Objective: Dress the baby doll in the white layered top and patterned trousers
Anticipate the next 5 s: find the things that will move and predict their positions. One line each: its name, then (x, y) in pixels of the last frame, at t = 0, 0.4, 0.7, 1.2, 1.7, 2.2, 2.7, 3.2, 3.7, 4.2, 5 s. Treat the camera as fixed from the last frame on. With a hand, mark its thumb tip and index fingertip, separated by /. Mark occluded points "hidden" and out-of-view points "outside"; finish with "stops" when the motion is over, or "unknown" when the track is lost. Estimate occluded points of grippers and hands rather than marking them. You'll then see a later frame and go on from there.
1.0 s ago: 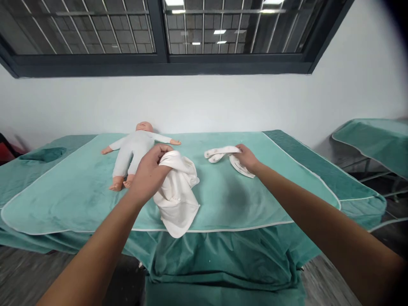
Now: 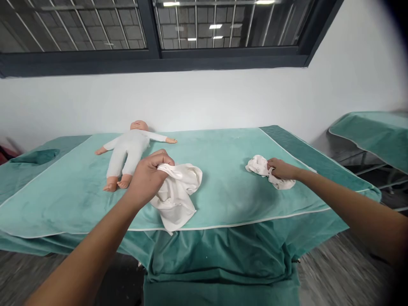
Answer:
white baby top: (177, 193) (191, 182) (201, 174) (198, 168) (201, 175) (200, 176) (200, 163) stops
left hand: (169, 169)/(173, 172) (191, 157)/(195, 163) (182, 154)/(183, 150) (160, 150)/(158, 145) (170, 156)/(170, 150) (186, 160)/(183, 157) (188, 148)/(180, 144) (188, 148)/(180, 146) (191, 155)/(183, 151) stops
right hand: (273, 174)/(270, 172) (213, 169)/(206, 161) (213, 135)/(210, 134) (246, 148)/(237, 147) (233, 152)/(227, 147) (208, 158)/(210, 151) (210, 151)/(208, 140) (206, 148)/(209, 144) (200, 155)/(202, 150) (201, 163)/(204, 156) (200, 177)/(200, 178)

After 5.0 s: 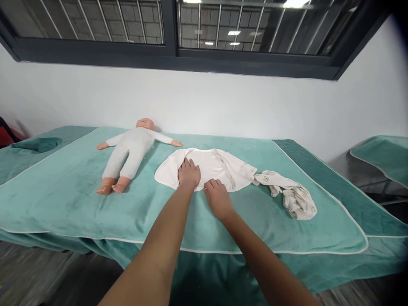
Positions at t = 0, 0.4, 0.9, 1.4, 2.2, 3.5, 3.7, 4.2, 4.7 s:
right hand: (204, 189)/(205, 190) (205, 189)/(205, 192) (210, 192)/(207, 191) (231, 194)/(228, 195) (210, 169)/(208, 162) (202, 182)/(207, 170) (203, 182)/(207, 170) (198, 183)/(203, 171) (192, 189)/(187, 177)

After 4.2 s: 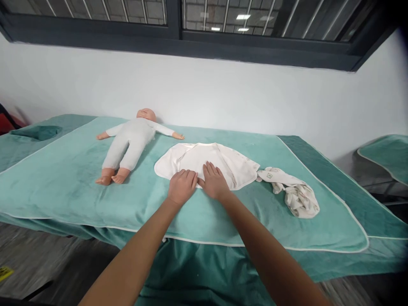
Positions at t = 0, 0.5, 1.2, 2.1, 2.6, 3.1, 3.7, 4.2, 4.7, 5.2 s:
left hand: (196, 175)/(193, 180) (194, 175)/(193, 177) (196, 177)/(193, 183) (187, 170)/(184, 173) (169, 176)/(164, 175) (170, 179)/(169, 175) (170, 180)/(169, 178) stops
right hand: (198, 177)/(204, 165) (192, 182)/(187, 170) (189, 162)/(195, 153) (182, 164)/(181, 157) (184, 162)/(182, 155) (183, 163)/(182, 156) (178, 168)/(180, 158) (179, 160)/(183, 152) (180, 158)/(183, 151) (206, 152)/(211, 147)

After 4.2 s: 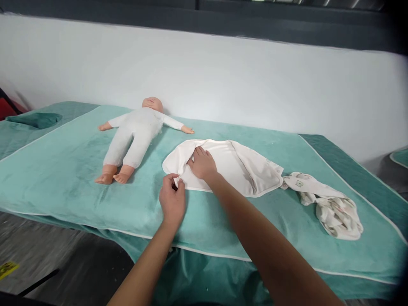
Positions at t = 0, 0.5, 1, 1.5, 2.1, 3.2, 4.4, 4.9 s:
right hand: (189, 158)/(194, 147) (190, 155)/(193, 146) (219, 150)/(225, 143) (253, 173)/(245, 169) (275, 167)/(275, 165) (254, 160)/(251, 153) (238, 146)/(243, 147) (241, 141)/(243, 143)

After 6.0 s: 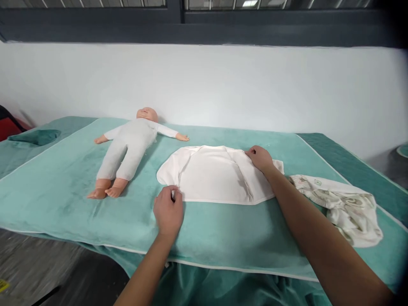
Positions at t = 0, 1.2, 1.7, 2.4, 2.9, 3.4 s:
white baby top: (214, 175) (181, 174) stops
baby doll: (135, 138) (135, 138) (135, 138) (143, 139) (219, 158) (225, 168)
left hand: (176, 191)/(177, 190) (154, 195)/(155, 186) (119, 165)/(114, 154) (127, 145)/(138, 144) (208, 163)/(209, 157) (208, 167)/(208, 159)
right hand: (247, 152)/(250, 155) (187, 156)/(190, 148) (151, 125)/(161, 126) (146, 114)/(150, 117) (222, 130)/(229, 129) (191, 145)/(192, 141)

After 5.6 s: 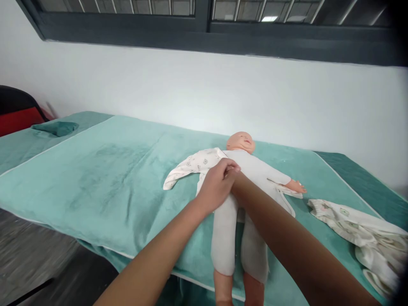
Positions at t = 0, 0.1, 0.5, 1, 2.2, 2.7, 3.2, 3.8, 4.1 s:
white baby top: (204, 167) (212, 169) (203, 175) (201, 180) (204, 176) (206, 180) (203, 185) (201, 177) (203, 164)
baby doll: (247, 177) (248, 178) (249, 183) (243, 179) (243, 179) (240, 178) (242, 172) (229, 173) (225, 167)
left hand: (233, 168)/(238, 169) (211, 171)/(215, 165) (167, 173)/(171, 168) (166, 169)/(175, 164) (182, 172)/(184, 163) (212, 163)/(209, 158) (226, 151)/(223, 155) (225, 137)/(224, 140) (252, 166)/(259, 168)

